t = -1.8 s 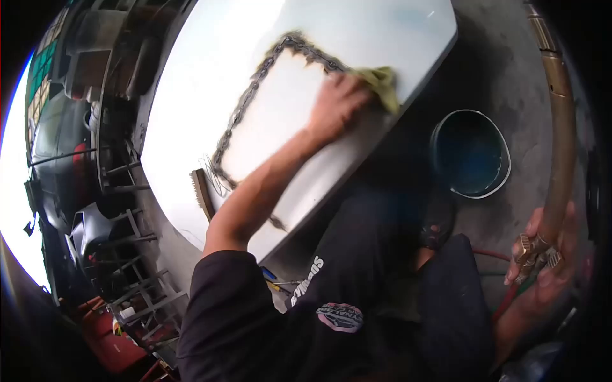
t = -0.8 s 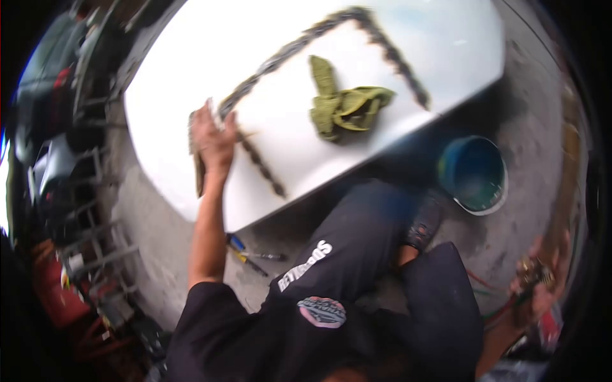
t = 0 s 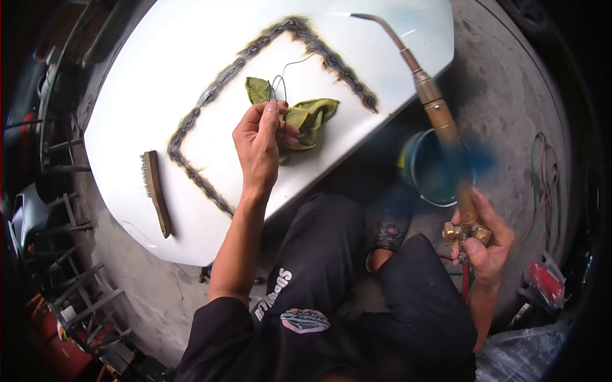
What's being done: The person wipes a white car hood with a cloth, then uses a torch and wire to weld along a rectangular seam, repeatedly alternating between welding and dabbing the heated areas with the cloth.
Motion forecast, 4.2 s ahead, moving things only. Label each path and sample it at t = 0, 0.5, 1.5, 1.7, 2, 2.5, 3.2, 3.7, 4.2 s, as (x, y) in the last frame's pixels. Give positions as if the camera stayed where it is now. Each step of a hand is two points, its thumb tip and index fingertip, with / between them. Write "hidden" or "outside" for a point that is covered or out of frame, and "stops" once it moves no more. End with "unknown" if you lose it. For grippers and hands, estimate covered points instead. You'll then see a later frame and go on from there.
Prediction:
brass welding torch: (443, 122) (401, 131) stops
left hand: (271, 105)/(282, 101) (281, 96)/(292, 101) stops
right hand: (467, 241)/(472, 184) (429, 210)/(426, 170) unknown

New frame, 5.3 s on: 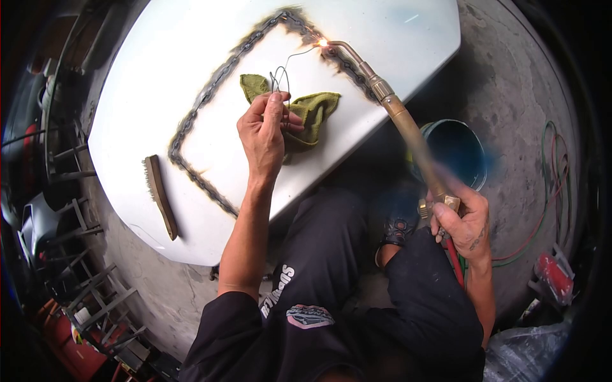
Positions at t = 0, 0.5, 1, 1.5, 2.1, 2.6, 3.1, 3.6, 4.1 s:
green cloth: (305, 114) (305, 114) (305, 114) (305, 114) (379, 89) outside (481, 193) (418, 99) outside
brass welding torch: hidden (405, 123) (445, 103) (524, 123) (525, 120) (551, 152) (552, 142) (549, 146) (552, 158)
bent welding wire: (280, 79) (281, 79) (204, 99) (186, 137) stops
left hand: (277, 94)/(290, 102) (277, 94)/(290, 102) (224, 112)/(230, 107) (289, 151)/(275, 109) (384, 141)/(400, 125) (292, 9)/(287, 1) (455, 206)/(454, 195) (402, 123)/(415, 109) outside

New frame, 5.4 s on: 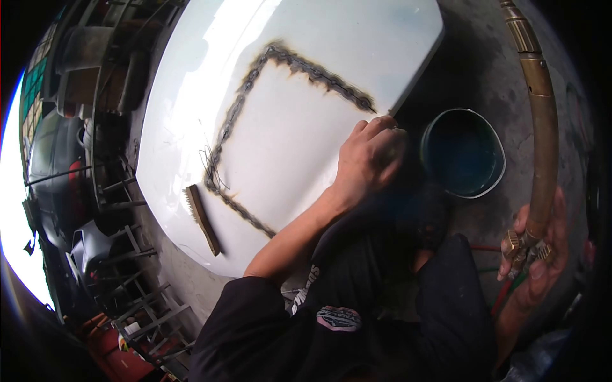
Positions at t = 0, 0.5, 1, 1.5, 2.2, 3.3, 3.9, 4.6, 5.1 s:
green cloth: (392, 122) (372, 86) (373, 87) (380, 95) (388, 146) (337, 75) (441, 170) (397, 129) (369, 89)
brass welding torch: (542, 107) (537, 107) (537, 104) (544, 105) (540, 110) (555, 116) (559, 117) (558, 119) (553, 116)
left hand: (401, 148)/(403, 137) (382, 118)/(371, 85) (355, 125)/(370, 102) (360, 118)/(375, 105) (367, 164)/(377, 139) (323, 88)/(334, 69) (414, 185)/(433, 169) (374, 155)/(386, 135) (356, 115)/(371, 97)
right hand: (541, 262)/(555, 181) (539, 262)/(552, 180) (540, 257)/(552, 178) (547, 262)/(555, 176) (538, 260)/(549, 179) (546, 260)/(560, 193) (546, 265)/(561, 193) (547, 260)/(559, 188) (544, 258)/(557, 186)

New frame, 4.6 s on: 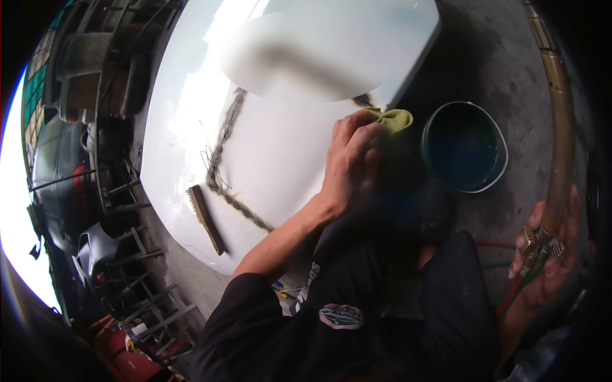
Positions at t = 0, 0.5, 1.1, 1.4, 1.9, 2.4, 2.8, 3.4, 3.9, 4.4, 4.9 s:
green cloth: (394, 122) (365, 83) (423, 164) (406, 158) (381, 113) (262, 44) (426, 172) (392, 136) (251, 46) (420, 160) (397, 142)
brass welding torch: (561, 107) (556, 104) (566, 104) (559, 102) (559, 106) (559, 105) (549, 97) (550, 101) (551, 104) (546, 104) (555, 113)
left hand: (371, 150)/(382, 129) (353, 110)/(367, 92) (396, 173)/(413, 160) (383, 174)/(398, 154) (367, 141)/(380, 118) (257, 47)/(259, 40) (392, 187)/(412, 175) (377, 158)/(387, 142) (248, 46)/(253, 36) (394, 179)/(413, 163) (382, 167)/(400, 151)
right hand: (554, 259)/(565, 181) (551, 256)/(563, 179) (557, 259)/(567, 183) (552, 259)/(565, 182) (554, 257)/(565, 182) (553, 260)/(563, 183) (550, 255)/(561, 177) (547, 258)/(557, 180) (547, 260)/(557, 180) (541, 265)/(551, 181) (543, 265)/(554, 188)

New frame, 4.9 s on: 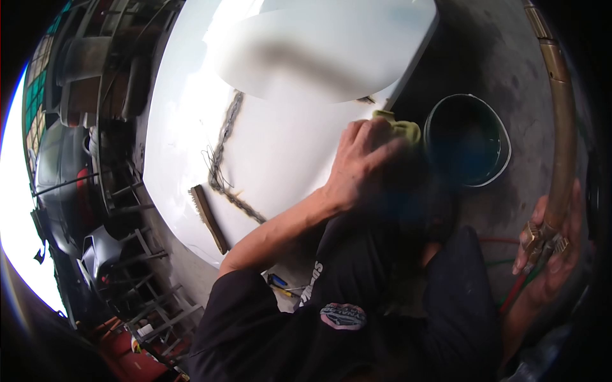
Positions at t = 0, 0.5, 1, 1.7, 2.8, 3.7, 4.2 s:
green cloth: (402, 132) (310, 56) (424, 164) (294, 52) (334, 80) (336, 139) hidden
brass welding torch: (562, 97) (562, 101) (561, 98) (555, 93) (557, 87) (552, 134) (546, 178)
left hand: (386, 159)/(404, 141) (308, 72)/(315, 58) (399, 186)/(423, 169) (306, 57)/(307, 46) (344, 101)/(355, 84) (364, 156)/(367, 131) (286, 75)/(288, 75)
right hand: (557, 259)/(565, 178) (557, 258)/(568, 178) (556, 254)/(566, 176) (554, 254)/(564, 174) (555, 259)/(567, 168) (550, 249)/(562, 160) (537, 267)/(557, 167)

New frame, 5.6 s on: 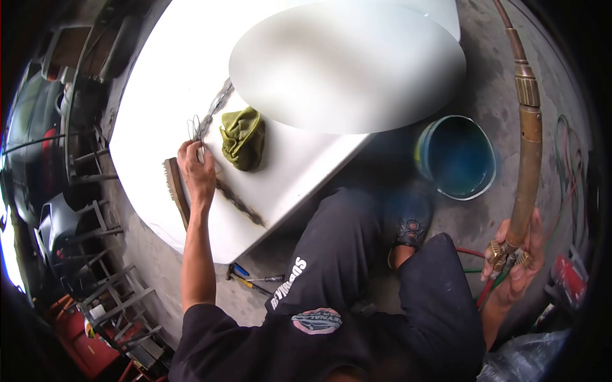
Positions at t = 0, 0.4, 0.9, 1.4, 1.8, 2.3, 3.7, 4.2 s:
brass welding torch: (530, 143) (520, 148) (465, 140) (419, 145) (416, 143) stops
bent welding wire: (196, 132) (214, 103) (273, 90) (284, 89) (285, 90) (286, 90) (283, 92) (281, 91)
left hand: (205, 150)/(199, 142) (210, 138)/(220, 128) (257, 118)/(270, 120) (267, 110)/(280, 121) stops
right hand: (520, 269)/(534, 199) (511, 273)/(528, 201) (474, 262)/(492, 203) (446, 231)/(447, 186) (436, 227)/(440, 180) stops

